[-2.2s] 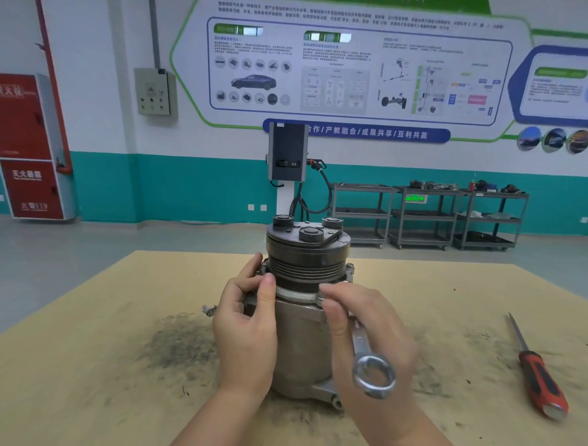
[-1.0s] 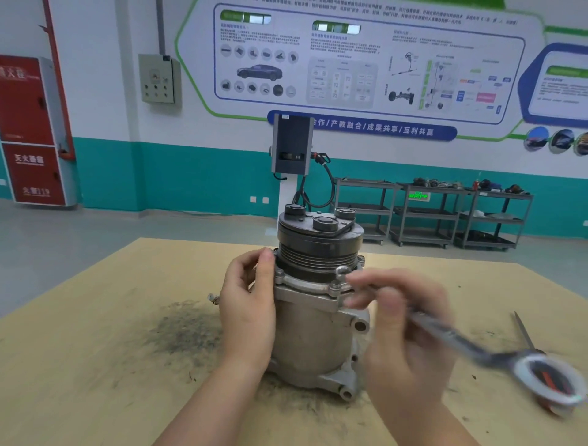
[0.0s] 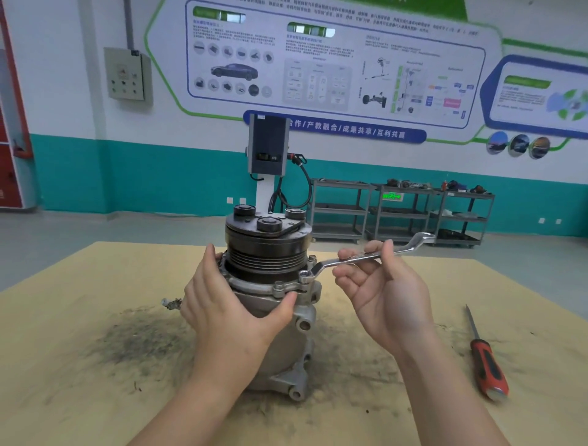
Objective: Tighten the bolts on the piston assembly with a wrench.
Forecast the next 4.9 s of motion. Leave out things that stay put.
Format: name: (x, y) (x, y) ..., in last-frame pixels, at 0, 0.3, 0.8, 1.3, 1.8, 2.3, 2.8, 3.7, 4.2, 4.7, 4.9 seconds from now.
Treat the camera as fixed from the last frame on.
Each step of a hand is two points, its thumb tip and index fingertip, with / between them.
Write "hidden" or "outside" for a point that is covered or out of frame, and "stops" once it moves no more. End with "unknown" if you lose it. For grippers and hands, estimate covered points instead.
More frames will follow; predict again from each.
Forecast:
silver double-ended ring wrench: (369, 257) (367, 276) (368, 266) (370, 259) (370, 263) (374, 268) (333, 326) (350, 256) (326, 317) (380, 266) (355, 253)
left hand: (294, 298)/(213, 246) (285, 293)/(220, 246) (277, 290)/(223, 241) (263, 281)/(225, 242) (247, 275)/(222, 243) (250, 277)/(226, 248) (252, 278)/(230, 251) (258, 281)/(214, 244) (280, 287)/(218, 245) (214, 241)/(198, 230) (240, 274)/(226, 238)
right hand: (382, 239)/(363, 248) (378, 247)/(363, 263) (363, 250)/(366, 249) (374, 246)/(368, 251) (363, 251)/(372, 245) (372, 252)/(368, 252) (298, 298)/(303, 291) (344, 245)/(349, 244) (302, 290)/(291, 288) (370, 263)/(378, 248) (353, 247)/(358, 242)

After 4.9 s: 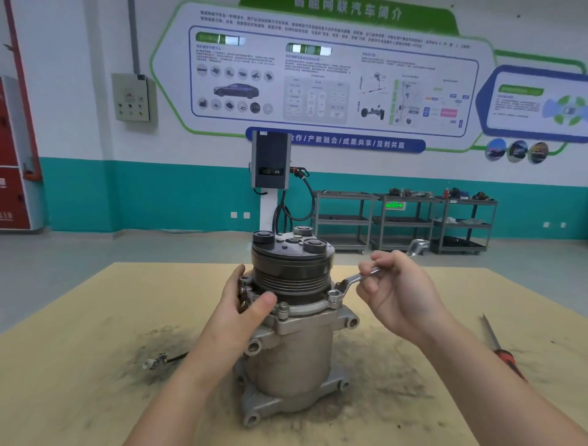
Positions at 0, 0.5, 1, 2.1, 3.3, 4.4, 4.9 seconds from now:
silver double-ended ring wrench: (378, 269) (372, 352) (363, 330) (395, 330) (424, 304) (426, 291) (403, 282)
left hand: (275, 295)/(252, 258) (289, 319)/(244, 257) (289, 315)/(261, 263) (292, 316)/(255, 256) (287, 317)/(258, 264) (292, 319)/(258, 261) (292, 320)/(258, 264)
right hand: (375, 263)/(380, 259) (352, 321)/(345, 318) (335, 285)/(325, 285) (362, 298)/(356, 299) (406, 281)/(400, 275) (419, 275)/(412, 274) (397, 276)/(394, 268)

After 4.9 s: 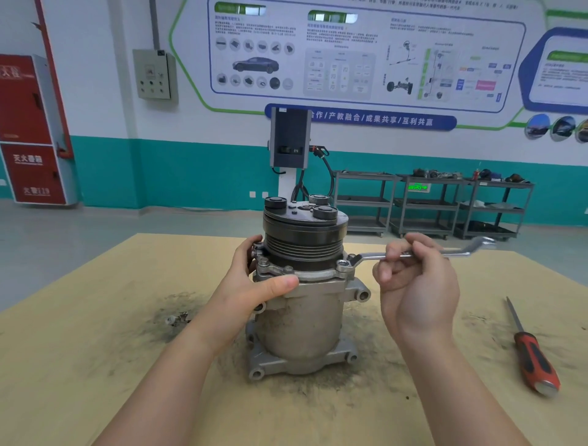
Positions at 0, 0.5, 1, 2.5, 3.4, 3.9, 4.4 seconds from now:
silver double-ended ring wrench: (419, 255) (390, 303) (419, 260) (427, 259) (389, 303) (432, 278) (403, 257)
metal compressor (piston assembly) with black pulley: (301, 290) (301, 289) (314, 293) stops
left hand: (300, 286)/(270, 233) (301, 285)/(270, 234) (348, 275)/(263, 238) (317, 282)/(272, 229) stops
right hand: (413, 248)/(410, 239) (368, 268)/(344, 266) (416, 250)/(417, 243) (432, 244)/(407, 250) (358, 271)/(341, 268) (414, 249)/(391, 249) (407, 245)/(401, 240)

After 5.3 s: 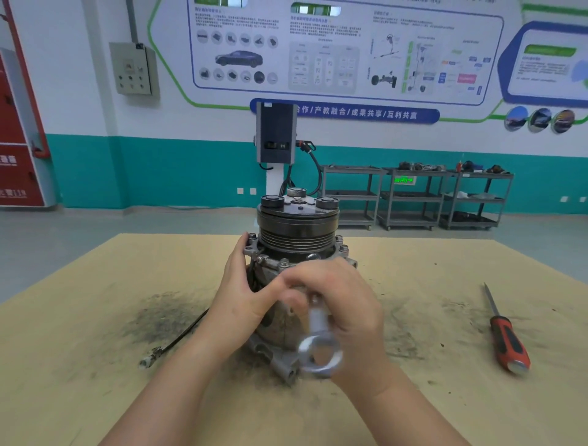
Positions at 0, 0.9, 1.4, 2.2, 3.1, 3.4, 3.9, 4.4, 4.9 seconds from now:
silver double-ended ring wrench: (317, 311) (399, 277) (333, 293) (405, 244) (384, 226) (387, 221) (387, 226) (389, 189) (374, 221)
metal compressor (piston assembly) with black pulley: (296, 287) (294, 285) (292, 287) (297, 272) (285, 272) (281, 274) (282, 270) stops
left hand: (299, 278)/(253, 225) (294, 273)/(254, 225) (304, 279)/(250, 223) (290, 253)/(243, 215) (307, 282)/(247, 226) (293, 281)/(233, 216) (290, 278)/(237, 217) (224, 230)/(244, 225) (244, 244)/(251, 228)
right hand: (293, 276)/(286, 272) (402, 256)/(386, 262) (314, 263)/(297, 264) (390, 241)/(399, 233) (365, 209)/(354, 214) (383, 213)/(385, 207) (390, 213)/(378, 217) (368, 185)/(360, 185) (373, 214)/(378, 210)

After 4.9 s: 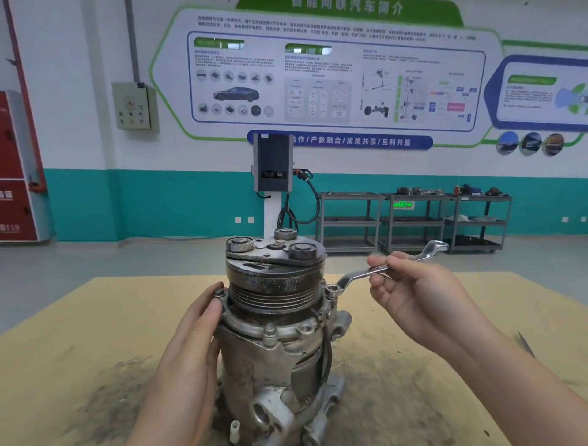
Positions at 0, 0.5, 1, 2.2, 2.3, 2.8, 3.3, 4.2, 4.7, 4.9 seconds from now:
silver double-ended ring wrench: (386, 268) (351, 352) (397, 273) (415, 282) (416, 281) (409, 295) (430, 379) (447, 346) outside outside
metal compressor (piston assembly) with black pulley: (276, 340) (275, 342) (276, 346) (291, 348) (291, 349) (287, 346) (280, 361) (269, 373) (274, 371) (274, 366)
left hand: (221, 309)/(233, 281) (269, 342)/(214, 277) (292, 371)/(218, 274) (309, 350)/(224, 293) (278, 328)/(198, 270) (281, 354)/(245, 279) (294, 369)/(226, 284) (235, 322)/(229, 315) (221, 320)/(229, 312) (224, 320)/(228, 318)
right hand: (384, 259)/(389, 254) (321, 326)/(324, 320) (399, 260)/(397, 256) (413, 274)/(418, 257) (413, 271)/(419, 257) (408, 284)/(415, 283) (400, 332)/(373, 327) (455, 321)/(442, 328) (282, 383)/(270, 368) (290, 395)/(260, 365)

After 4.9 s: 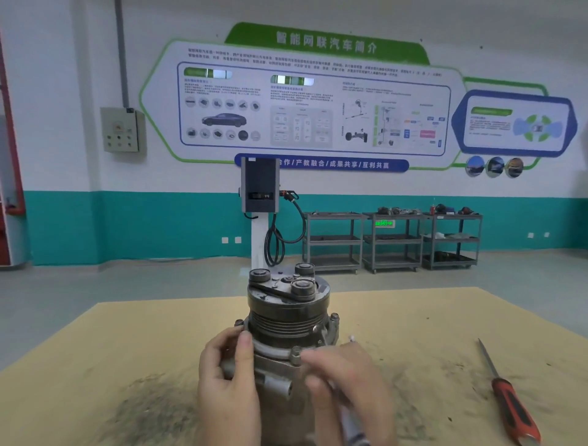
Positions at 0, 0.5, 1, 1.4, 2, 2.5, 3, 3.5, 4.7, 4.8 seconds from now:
silver double-ended ring wrench: (347, 416) (393, 322) (372, 313) (414, 366) (406, 318) (391, 309) (408, 345) (395, 309) (394, 318) (391, 319)
left hand: (245, 333)/(248, 331) (242, 336)/(247, 335) (314, 379)/(242, 327) (307, 372)/(244, 328) (281, 356)/(248, 321) (284, 354)/(245, 312) (280, 359)/(245, 313) (281, 357)/(248, 312) (312, 363)/(237, 328) (312, 363)/(237, 327)
right hand: (311, 367)/(289, 354) (393, 306)/(389, 306) (371, 296)/(365, 297) (391, 340)/(375, 345) (402, 306)/(401, 302) (389, 300)/(384, 299) (383, 319)/(366, 322) (390, 302)/(390, 296) (390, 308)/(390, 301) (385, 310)/(386, 303)

